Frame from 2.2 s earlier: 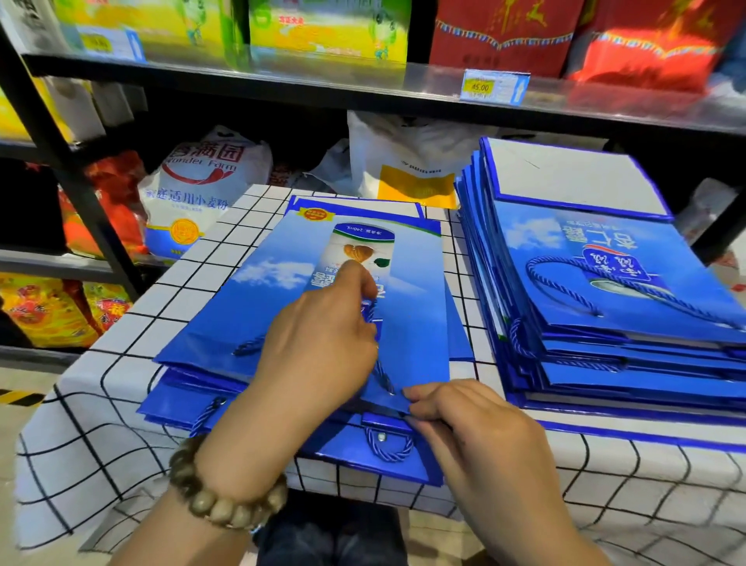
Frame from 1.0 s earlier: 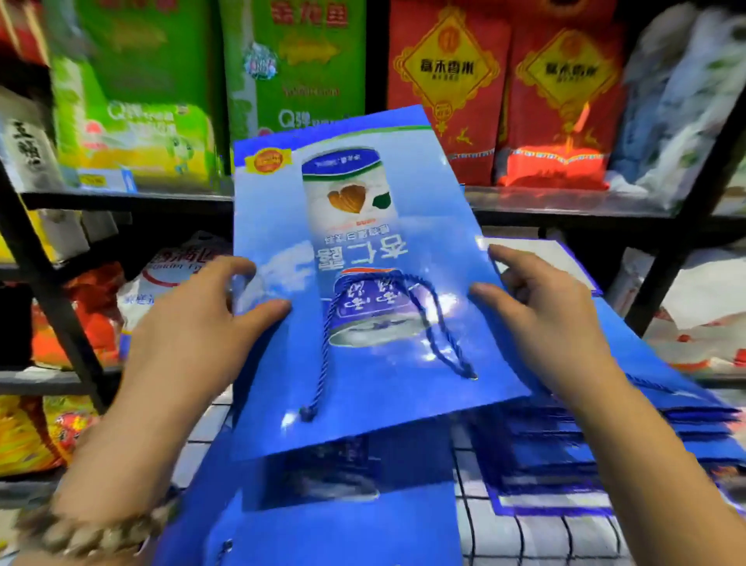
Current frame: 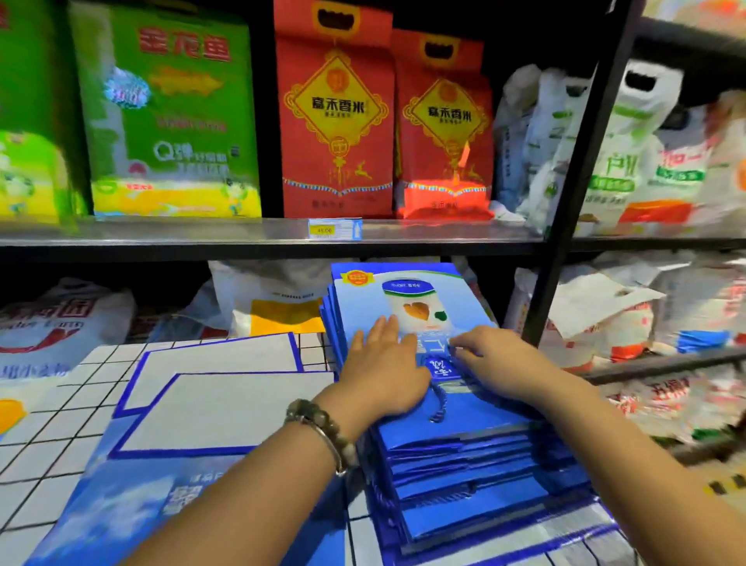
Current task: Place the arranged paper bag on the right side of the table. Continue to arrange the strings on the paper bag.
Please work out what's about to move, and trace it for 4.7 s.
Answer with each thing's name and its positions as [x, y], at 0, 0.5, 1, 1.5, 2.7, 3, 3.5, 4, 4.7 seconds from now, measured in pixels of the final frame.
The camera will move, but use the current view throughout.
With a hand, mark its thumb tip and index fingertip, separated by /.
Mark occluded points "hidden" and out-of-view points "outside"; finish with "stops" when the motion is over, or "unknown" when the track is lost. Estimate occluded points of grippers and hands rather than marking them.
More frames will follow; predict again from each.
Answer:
blue paper bag with rope handles: [216, 490] [216, 490] [232, 485] [207, 454] [192, 489] [198, 481] [177, 497] [182, 497] [183, 495]
left hand: [424, 359]/[412, 323] [416, 378]/[405, 352] [233, 481]/[260, 458] outside outside [235, 530]/[254, 490] outside/[202, 417] outside/[252, 520] outside
right hand: [447, 349]/[448, 350] [420, 378]/[430, 356] [218, 532]/[238, 478] [190, 479]/[223, 440] [213, 462]/[209, 491] [244, 493]/[232, 486] outside/[201, 558] [259, 561]/[241, 561] outside

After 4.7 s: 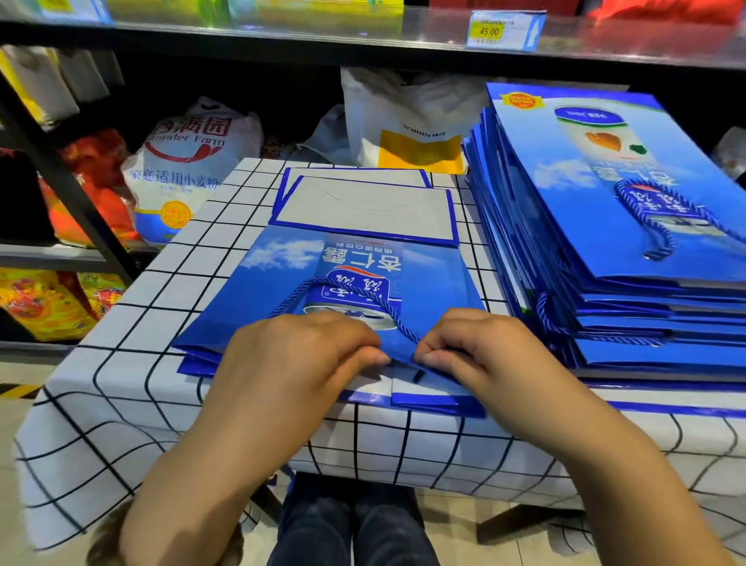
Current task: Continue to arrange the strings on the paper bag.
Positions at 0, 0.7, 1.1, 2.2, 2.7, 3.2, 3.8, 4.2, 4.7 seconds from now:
blue paper bag with rope handles: [352, 280] [355, 278] [353, 271] hidden [343, 237] [372, 256] [371, 254] stops
left hand: [389, 350]/[378, 358] [410, 382]/[404, 383] [440, 328]/[413, 356] unknown
right hand: [410, 348]/[404, 360] [441, 354]/[404, 337] [452, 362]/[457, 363] [433, 269]/[543, 159] [427, 360]/[387, 298] [466, 319]/[462, 243] [429, 378]/[432, 398] [397, 295]/[404, 324] [347, 308]/[352, 293]

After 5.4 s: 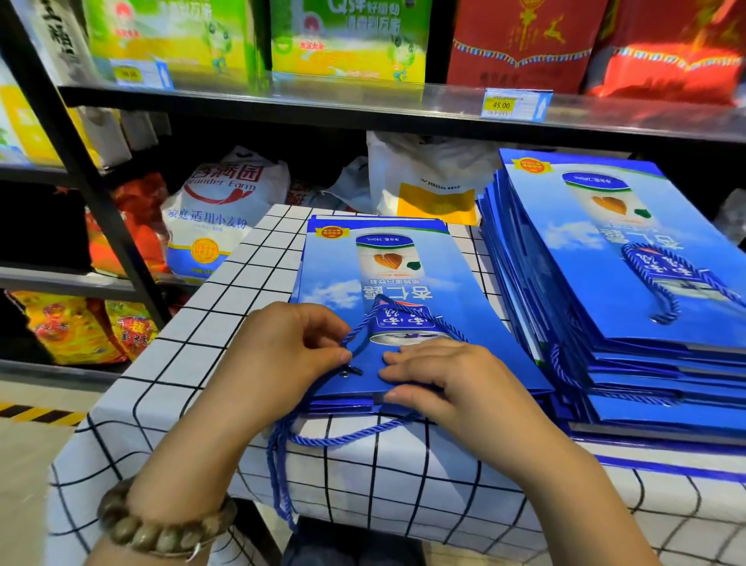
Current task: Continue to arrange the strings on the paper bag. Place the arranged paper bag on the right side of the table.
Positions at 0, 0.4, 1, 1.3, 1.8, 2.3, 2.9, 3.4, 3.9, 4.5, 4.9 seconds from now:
blue paper bag with rope handles: [394, 301] [396, 301] [396, 301] [389, 299] [386, 299] [386, 300] [395, 306] [364, 298] [558, 130] [666, 246] [620, 261]
left hand: [350, 349]/[350, 340] [354, 334]/[354, 334] [367, 350]/[379, 347] [362, 347]/[381, 323] [369, 350]/[376, 328] [372, 357]/[372, 353] [328, 300]/[336, 306] [277, 299]/[283, 240] [442, 149]/[434, 73] [624, 231]/[597, 210] [623, 300]/[583, 270]
right hand: [380, 394]/[369, 373] [385, 390]/[372, 374] [390, 361]/[388, 368] [399, 333]/[403, 341] [351, 377]/[361, 395] [362, 393]/[376, 412] [391, 392]/[383, 379] [406, 328]/[398, 336] [655, 167]/[686, 154] [736, 260]/[745, 229] [616, 296]/[616, 276]

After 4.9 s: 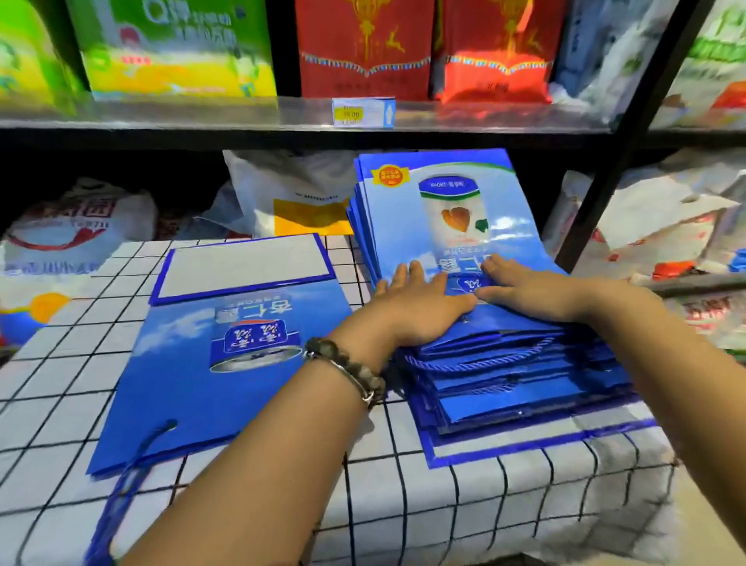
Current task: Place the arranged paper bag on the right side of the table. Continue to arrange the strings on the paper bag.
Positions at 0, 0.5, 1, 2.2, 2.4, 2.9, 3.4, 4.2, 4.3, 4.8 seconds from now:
blue paper bag with rope handles: [466, 257] [479, 241] stops
blue paper bag with rope handles: [239, 338] [250, 334] [247, 345] [216, 376] [225, 367] [222, 369] [226, 371] [221, 373] [220, 373] [217, 383]
left hand: [472, 294]/[443, 268] [303, 382]/[286, 341] [131, 489]/[162, 413] [296, 450]/[274, 482] [255, 426]/[250, 433] [298, 418]/[287, 436] [312, 419]/[321, 393] [272, 464]/[290, 460] [291, 455]/[306, 449] [294, 472]/[303, 462]
right hand: [469, 290]/[473, 269] [395, 294]/[373, 244] [236, 436]/[243, 372] [235, 341]/[245, 403] [266, 421]/[274, 401] [294, 482]/[296, 477] [315, 433]/[320, 435] [310, 420]/[311, 427] [311, 422]/[311, 426] [309, 441]/[310, 448]

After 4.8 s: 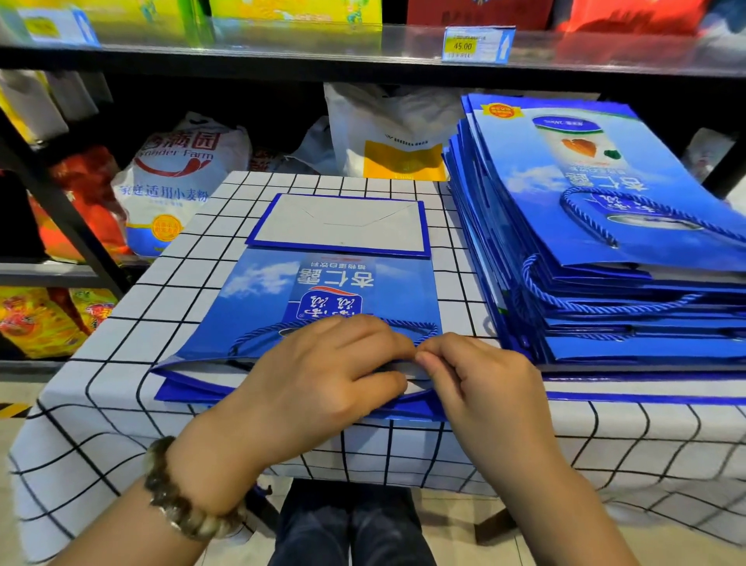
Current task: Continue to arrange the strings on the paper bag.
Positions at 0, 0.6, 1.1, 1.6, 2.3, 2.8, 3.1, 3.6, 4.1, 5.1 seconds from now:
blue paper bag with rope handles: [329, 292] [330, 290] [334, 288] [319, 218] [355, 246] [371, 258] [369, 256] [359, 258] [368, 260] [370, 261]
left hand: [407, 368]/[412, 363] [407, 325]/[373, 356] [441, 353]/[417, 329] [319, 242]/[336, 205] [346, 333]/[345, 308] [459, 400]/[453, 395] [409, 292]/[405, 297] [345, 275]/[348, 295] [322, 304]/[315, 303] [327, 295]/[323, 310]
right hand: [422, 345]/[415, 355] [419, 367]/[415, 371] [421, 364]/[416, 367] [409, 294]/[432, 251] [404, 355]/[421, 337] [428, 305]/[433, 295] [412, 354]/[412, 367] [351, 253]/[352, 267] [323, 349]/[319, 309] [333, 331]/[331, 314]

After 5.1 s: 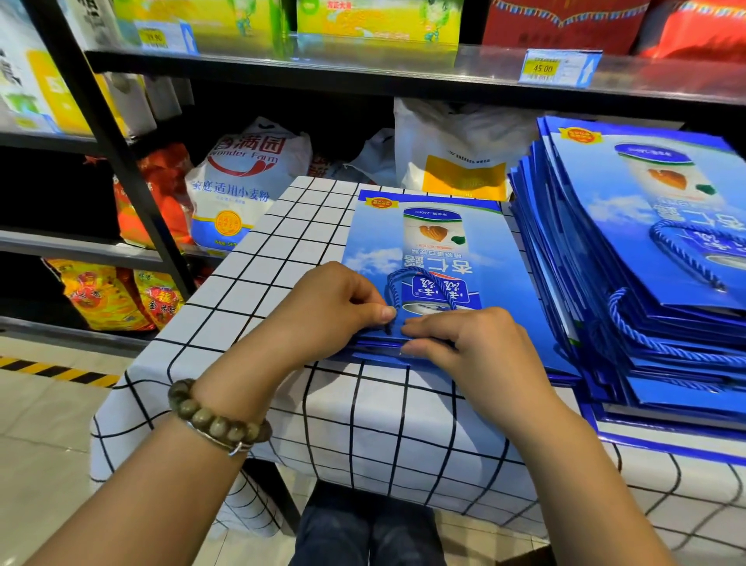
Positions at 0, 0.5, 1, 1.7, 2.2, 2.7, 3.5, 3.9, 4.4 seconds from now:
blue paper bag with rope handles: [441, 278] [436, 278] [436, 279] [425, 280] [422, 281] [414, 286] [414, 289] [430, 292] [417, 288]
left hand: [393, 307]/[389, 321] [389, 310]/[388, 318] [388, 317]/[387, 323] [381, 324]/[383, 332] [399, 322]/[401, 334] [394, 308]/[383, 319] [410, 348]/[403, 323] [367, 305]/[367, 306] [343, 303]/[359, 259]
right hand: [397, 343]/[394, 326] [407, 357]/[398, 339] [403, 355]/[397, 344] [409, 363]/[399, 355] [430, 326]/[426, 323] [379, 353]/[379, 366] [376, 384]/[396, 393] [379, 391]/[387, 352] [381, 353]/[378, 353]

